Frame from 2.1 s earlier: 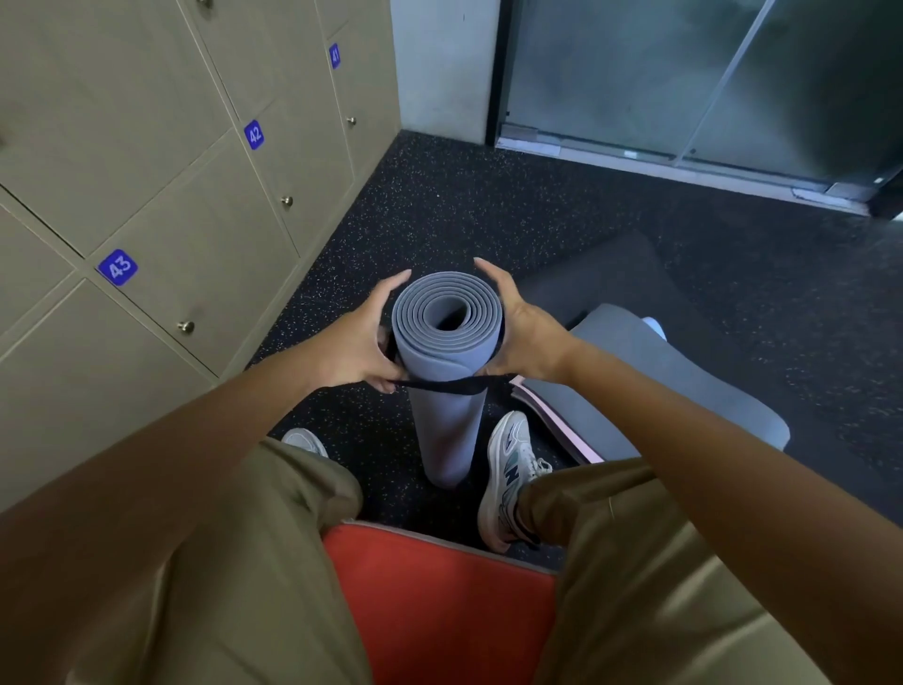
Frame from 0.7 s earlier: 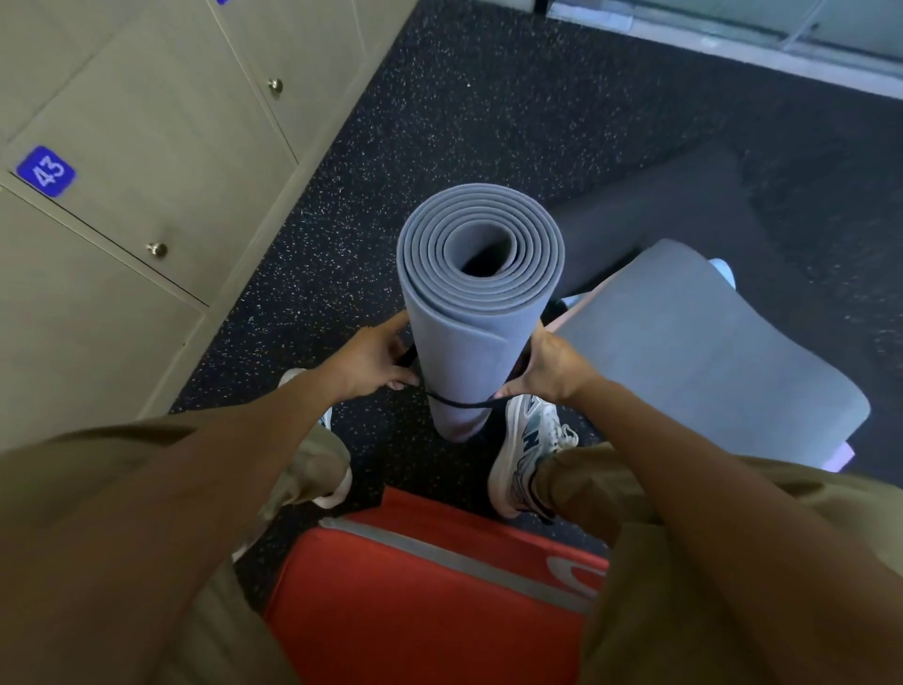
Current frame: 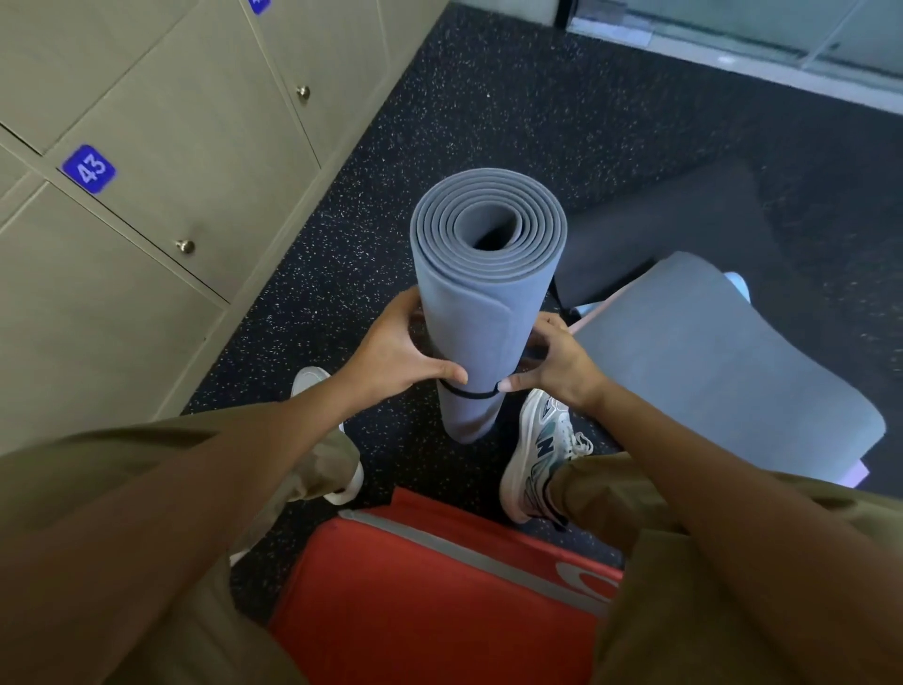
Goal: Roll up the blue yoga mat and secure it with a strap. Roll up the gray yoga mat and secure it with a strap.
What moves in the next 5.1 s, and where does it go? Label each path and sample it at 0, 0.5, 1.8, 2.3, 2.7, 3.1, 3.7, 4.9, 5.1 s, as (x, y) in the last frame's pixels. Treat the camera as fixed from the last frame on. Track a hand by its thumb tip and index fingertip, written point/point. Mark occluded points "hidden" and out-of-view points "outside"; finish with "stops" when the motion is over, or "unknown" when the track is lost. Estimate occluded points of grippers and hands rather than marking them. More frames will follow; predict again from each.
blue yoga mat: (480, 314) (482, 330) (81, 302) (297, 311) stops
black elastic strap: (470, 393) (470, 404) (191, 278) (217, 411) stops
gray yoga mat: (722, 370) (722, 370) (722, 370) (722, 370) (722, 370) (722, 370) (724, 357) (868, 400) outside
left hand: (475, 378)/(449, 297) (503, 348)/(448, 180) outside (154, 351)/(112, 304) (396, 309)/(380, 282) (541, 320)/(530, 301) (575, 311)/(567, 293) (744, 308)/(720, 292) outside
right hand: (498, 392)/(504, 329) (487, 394)/(506, 300) (391, 315)/(403, 240) (410, 352)/(419, 282) (590, 339)/(606, 285) (629, 341)/(634, 308) (603, 358)/(577, 331) (860, 320)/(893, 285) outside

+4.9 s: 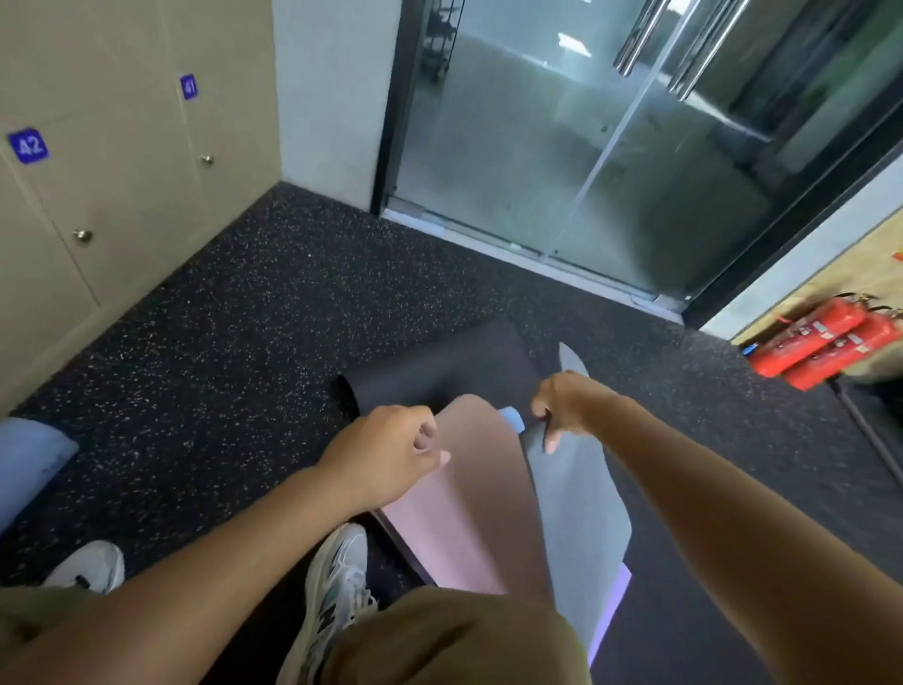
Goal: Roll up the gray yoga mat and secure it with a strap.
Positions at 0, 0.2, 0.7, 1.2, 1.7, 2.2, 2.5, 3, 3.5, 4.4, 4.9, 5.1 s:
gray yoga mat: (581, 516) (766, 648) hidden hidden hidden hidden hidden hidden hidden hidden hidden hidden
left hand: (447, 454)/(434, 440) (542, 436)/(522, 423) (810, 385)/(783, 331) (363, 206)/(372, 179) unknown
right hand: (550, 452)/(559, 425) (653, 448)/(656, 418) (797, 378)/(814, 335) (605, 475)/(627, 456) (273, 396)/(383, 389) unknown

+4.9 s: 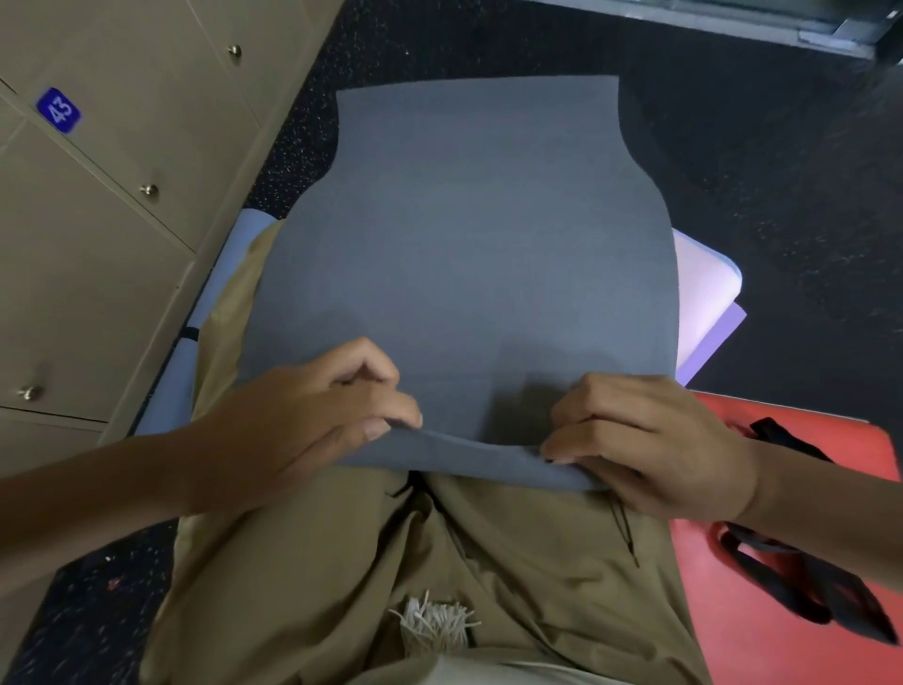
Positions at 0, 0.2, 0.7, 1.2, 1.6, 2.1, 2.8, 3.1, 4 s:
gray yoga mat: (473, 282) (472, 282) (480, 296) (469, 324) (463, 311) (457, 270) (448, 228) (451, 228) (461, 215)
left hand: (385, 412)/(421, 414) (379, 414)/(425, 406) (403, 464)/(401, 404) (404, 462)/(368, 431) (384, 439)/(374, 432) (403, 367)/(374, 388) (406, 391)/(394, 335) (410, 376)/(404, 344) (427, 346)/(373, 311)
right hand: (571, 430)/(544, 433) (567, 446)/(542, 434) (554, 457)/(563, 420) (560, 468)/(571, 436) (555, 432)/(554, 424) (543, 347)/(548, 359) (532, 295)/(527, 305) (504, 391)/(515, 331) (500, 304)/(502, 308)

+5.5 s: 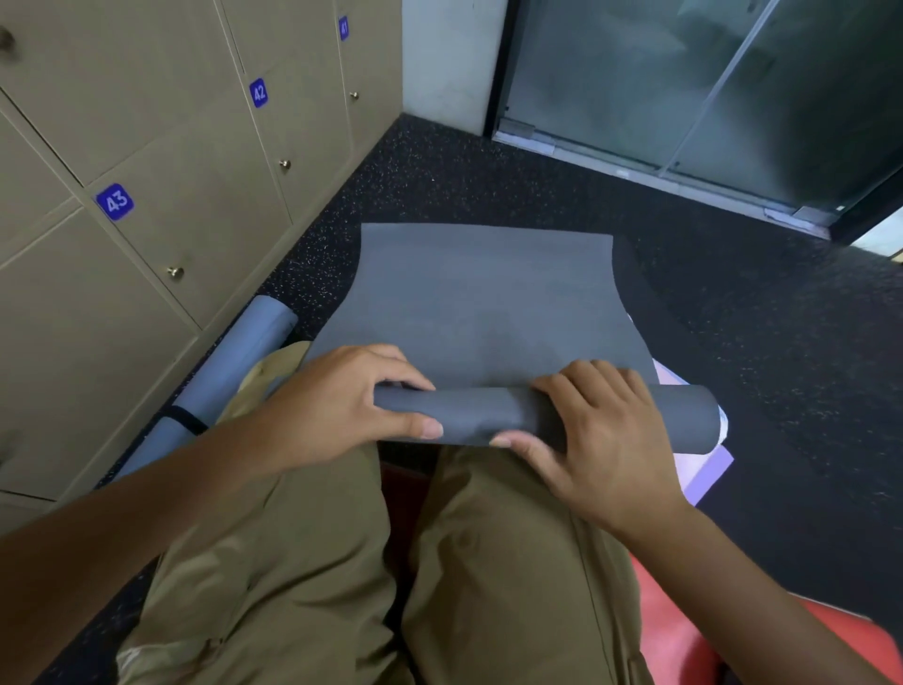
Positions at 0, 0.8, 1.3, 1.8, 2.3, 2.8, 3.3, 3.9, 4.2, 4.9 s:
gray yoga mat: (480, 346) (483, 330) (487, 329) (474, 331) (489, 296) (474, 299) (458, 529) (456, 517) (452, 501) (452, 462)
left hand: (446, 428)/(442, 395) (451, 426)/(432, 337) (461, 385)/(439, 351) (455, 382)/(423, 311) (458, 318)/(427, 262) (422, 365)/(366, 242) outside/(349, 573) (413, 659)/(366, 571) (408, 590)/(383, 511) (414, 545)/(399, 480)
right hand: (503, 421)/(548, 403) (508, 355)/(536, 337) (516, 371)/(537, 337) (510, 316)/(526, 335) (509, 333)/(538, 264) (518, 366)/(572, 247) outside/(537, 546) (472, 670)/(515, 547) (472, 612)/(504, 528) (483, 474)/(510, 461)

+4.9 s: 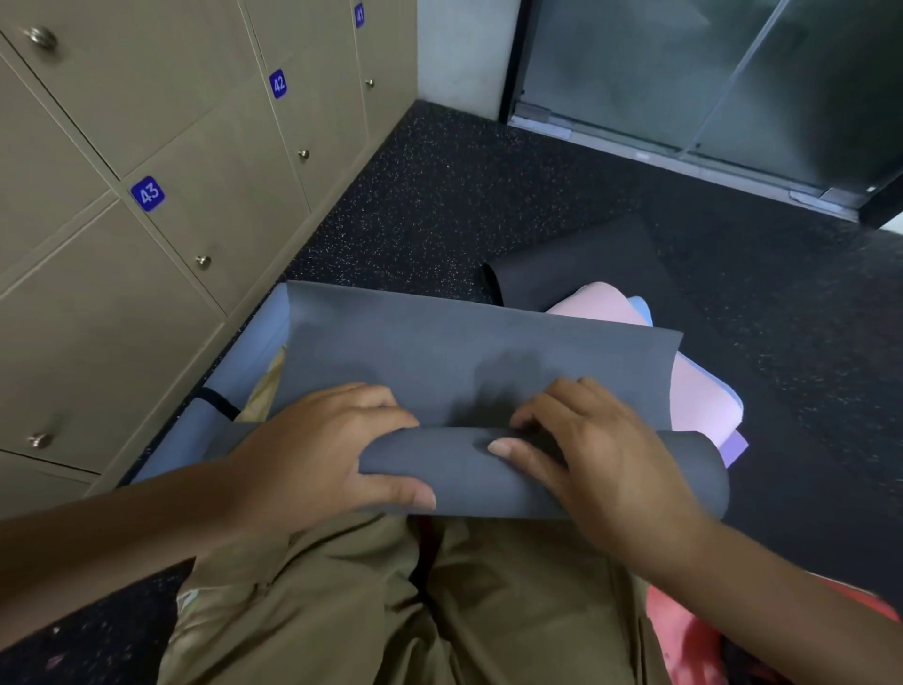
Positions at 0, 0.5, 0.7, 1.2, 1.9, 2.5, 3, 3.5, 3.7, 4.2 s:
gray yoga mat: (468, 431) (465, 411) (457, 410) (467, 385) (474, 357) (492, 330) (538, 318) (513, 323) (498, 336) (422, 397)
left hand: (435, 501)/(420, 449) (438, 449)/(435, 399) (438, 457)/(439, 389) (442, 389)/(452, 356) (463, 412)/(456, 317) (507, 387)/(510, 284) (533, 358)/(523, 289) (505, 357)/(506, 292) (487, 380)/(492, 293) (499, 344)/(440, 227)
right hand: (497, 441)/(522, 432) (489, 389)/(511, 410) (482, 373)/(513, 402) (501, 384)/(525, 363) (529, 311)/(548, 322) (557, 308)/(569, 320) (609, 306)/(626, 299) (630, 248)/(661, 163) (549, 262)/(598, 132) (388, 274)/(400, 102)

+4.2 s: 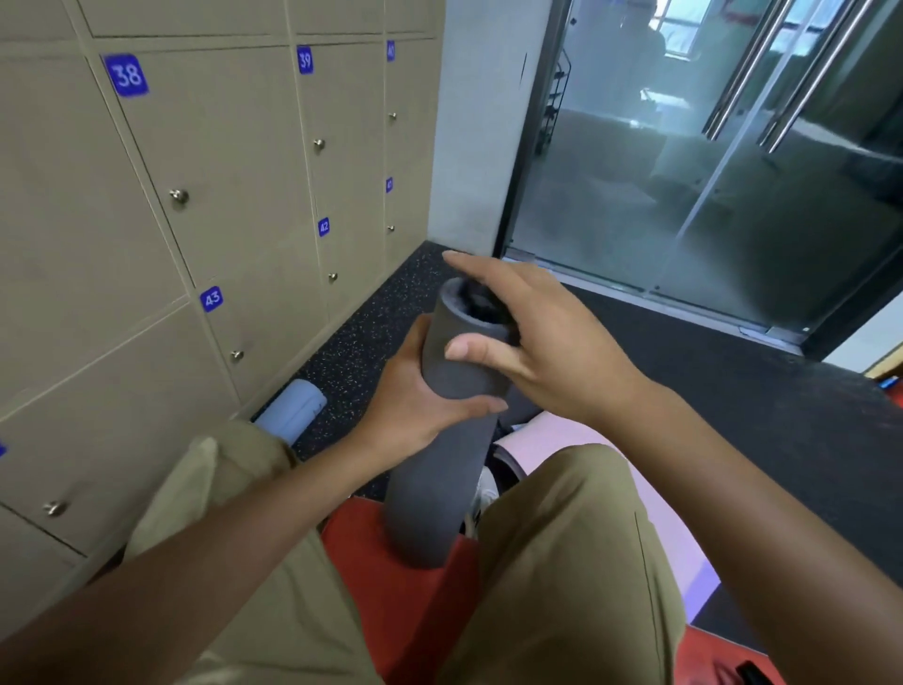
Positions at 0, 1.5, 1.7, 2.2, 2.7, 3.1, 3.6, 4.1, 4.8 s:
gray yoga mat: (449, 431) (514, 466) (531, 471) (524, 466) (525, 472) (525, 474) (512, 469) (506, 474) (523, 480)
black elastic strap: hidden hidden hidden outside outside (831, 628) (738, 521) (703, 484) (688, 457)
left hand: (499, 404)/(462, 326) (621, 494)/(621, 419) (646, 535)/(652, 457) (660, 550)/(649, 473) (655, 537)/(641, 466) (656, 537)/(638, 466) (650, 520)/(627, 459) (641, 513)/(616, 451) (633, 502)/(616, 431)
right hand: (445, 341)/(451, 260) (722, 485)/(708, 424) (782, 590)/(763, 540) (780, 679)/outside (779, 672)/outside (867, 604)/(833, 601) (744, 531)/(726, 484) (700, 497)/(703, 466) (669, 478)/(693, 437)

